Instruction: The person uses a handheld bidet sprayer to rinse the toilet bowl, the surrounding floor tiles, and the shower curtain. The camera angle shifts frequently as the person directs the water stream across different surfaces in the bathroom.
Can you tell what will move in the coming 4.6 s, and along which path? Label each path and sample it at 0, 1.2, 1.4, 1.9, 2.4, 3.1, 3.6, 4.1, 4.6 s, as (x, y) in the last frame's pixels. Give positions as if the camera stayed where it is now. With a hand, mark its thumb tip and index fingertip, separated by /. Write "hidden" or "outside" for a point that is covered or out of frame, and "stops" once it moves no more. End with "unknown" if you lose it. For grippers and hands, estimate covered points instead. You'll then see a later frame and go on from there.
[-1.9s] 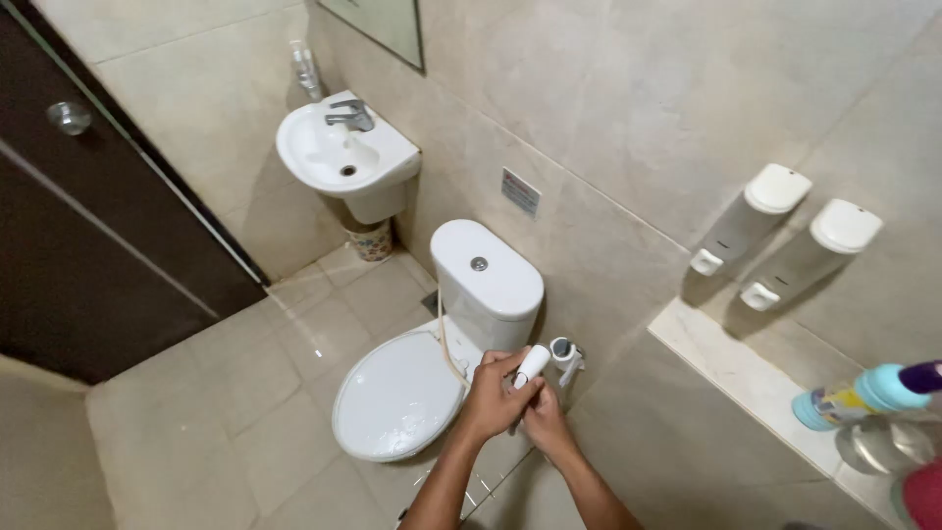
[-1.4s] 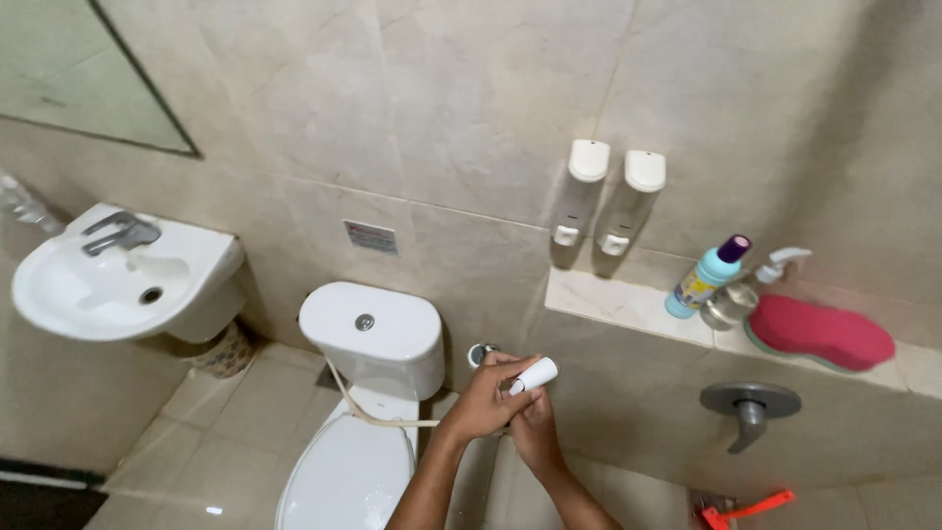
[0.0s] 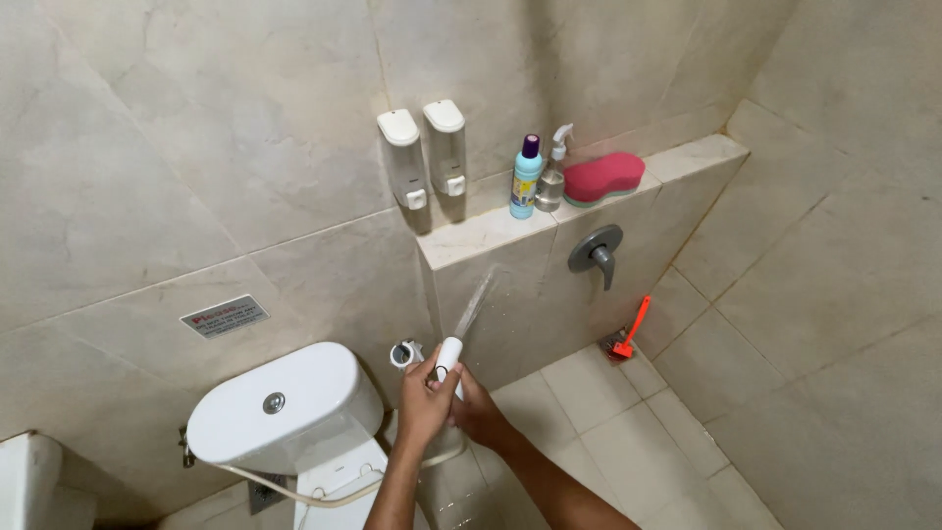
white handheld bidet sprayer: (447, 361) (403, 346) (406, 332) (426, 336) (451, 327) (512, 318) (544, 325) (548, 332) (542, 345)
left hand: (457, 369)/(444, 345) (407, 349)/(397, 327) (408, 336)/(401, 316) (431, 336)/(425, 322) (452, 333)/(446, 312) (514, 327)/(509, 300) (545, 338)/(540, 307) (547, 348)/(545, 314) (542, 362)/(540, 325)
right hand: (436, 388)/(437, 379) (390, 366)/(393, 363) (391, 353)/(397, 350) (422, 358)/(425, 350) (444, 354)/(450, 347) (500, 340)/(504, 333) (528, 346)/(532, 330) (532, 350)/(534, 334) (526, 364)/(534, 344)

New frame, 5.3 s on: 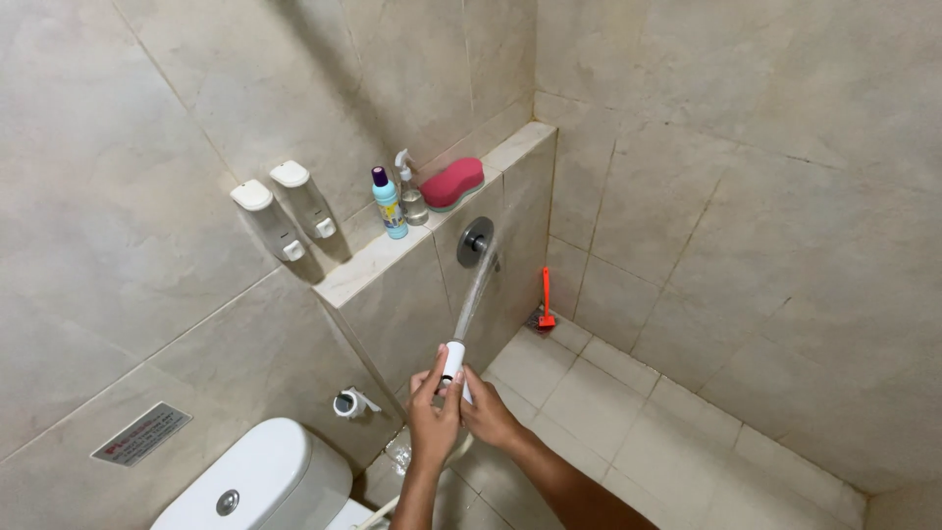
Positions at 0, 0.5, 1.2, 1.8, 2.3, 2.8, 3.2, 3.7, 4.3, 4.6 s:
white handheld bidet sprayer: (453, 364) (457, 395) (472, 408) (447, 437) (428, 466) (430, 476) stops
left hand: (459, 376)/(443, 348) (464, 408)/(447, 379) (477, 421)/(462, 391) (450, 452)/(435, 417) (431, 482)/(416, 442) (431, 493)/(418, 450) stops
right hand: (450, 387)/(447, 373) (458, 424)/(450, 405) (465, 436)/(463, 423) (438, 471)/(441, 459) (417, 503)/(424, 484) (417, 516)/(424, 492) (420, 513)/(425, 492) stops

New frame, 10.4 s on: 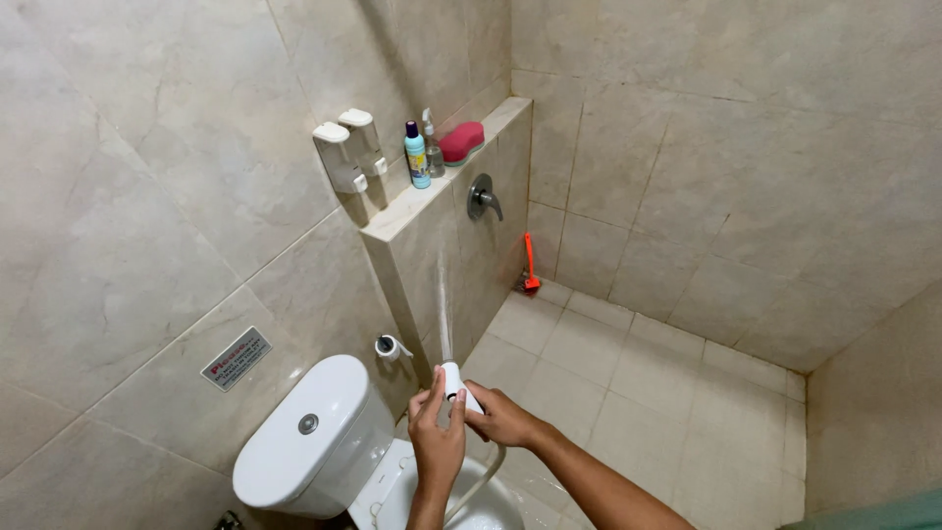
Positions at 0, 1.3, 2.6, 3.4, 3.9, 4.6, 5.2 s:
white handheld bidet sprayer: (455, 384) (444, 385) (426, 375) (417, 376) (442, 370) (455, 350) (470, 342)
left hand: (461, 396)/(440, 369) (448, 393)/(430, 370) (431, 388)/(410, 362) (424, 388)/(400, 364) (445, 383)/(426, 357) (460, 365)/(440, 336) (475, 358)/(456, 329)
right hand: (457, 409)/(454, 404) (446, 407)/(445, 403) (428, 400)/(423, 383) (421, 402)/(423, 393) (442, 395)/(441, 387) (456, 376)/(459, 369) (467, 368)/(471, 362)

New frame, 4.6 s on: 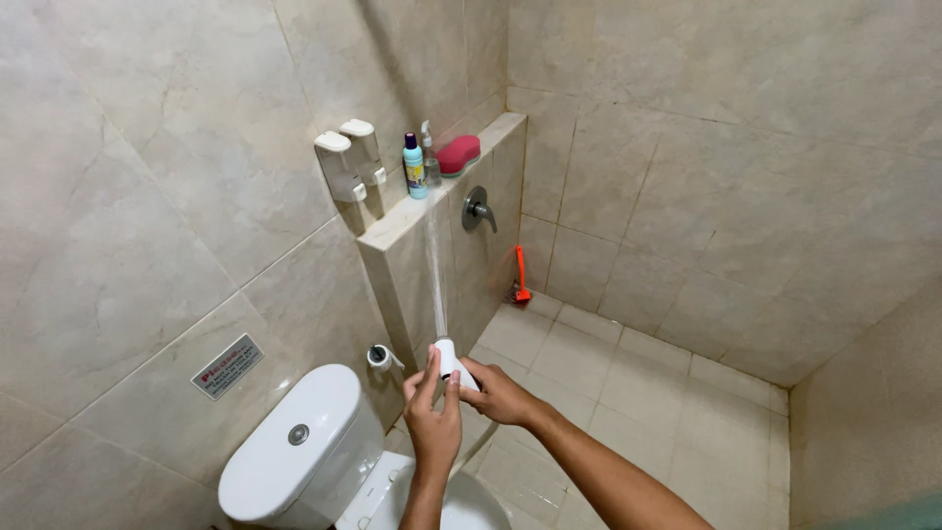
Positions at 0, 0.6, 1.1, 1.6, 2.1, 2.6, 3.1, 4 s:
white handheld bidet sprayer: (450, 362) (465, 355) (472, 350) (464, 346) (459, 349) (468, 346) (475, 365) (497, 393)
left hand: (455, 377)/(435, 348) (470, 371)/(451, 342) (477, 368)/(460, 337) (470, 365)/(452, 336) (463, 368)/(447, 340) (473, 365)/(457, 336) (479, 377)/(464, 350) (502, 400)/(485, 375)
right hand: (451, 389)/(453, 382) (462, 381)/(466, 375) (468, 375)/(468, 365) (462, 373)/(463, 360) (456, 377)/(454, 363) (465, 372)/(468, 363) (471, 391)/(474, 383) (492, 425)/(490, 404)

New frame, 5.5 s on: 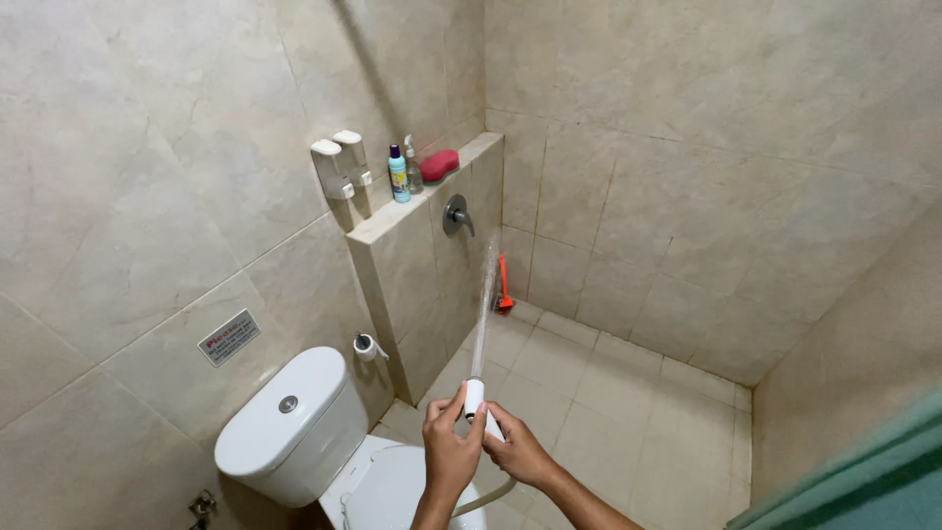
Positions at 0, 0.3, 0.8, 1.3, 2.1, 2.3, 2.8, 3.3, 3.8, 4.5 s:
white handheld bidet sprayer: (477, 402) (476, 395) (456, 362) (479, 347) (574, 371) (591, 381) (628, 419) (648, 432) (652, 429) (649, 424)
left hand: (482, 408)/(465, 384) (482, 402)/(464, 376) (459, 369)/(445, 342) (481, 354)/(469, 326) (573, 375)/(570, 344) (588, 387)/(590, 356) (625, 424)/(632, 392) (645, 437)/(656, 412) (649, 433)/(661, 408) (643, 430)/(659, 403)
right hand: (477, 429)/(470, 413) (477, 422)/(471, 404) (455, 388)/(454, 368) (474, 372)/(477, 351) (564, 394)/(566, 377) (581, 404)/(581, 392) (605, 443)/(608, 436) (616, 447)/(626, 436) (626, 447)/(625, 441) (621, 441)/(626, 434)

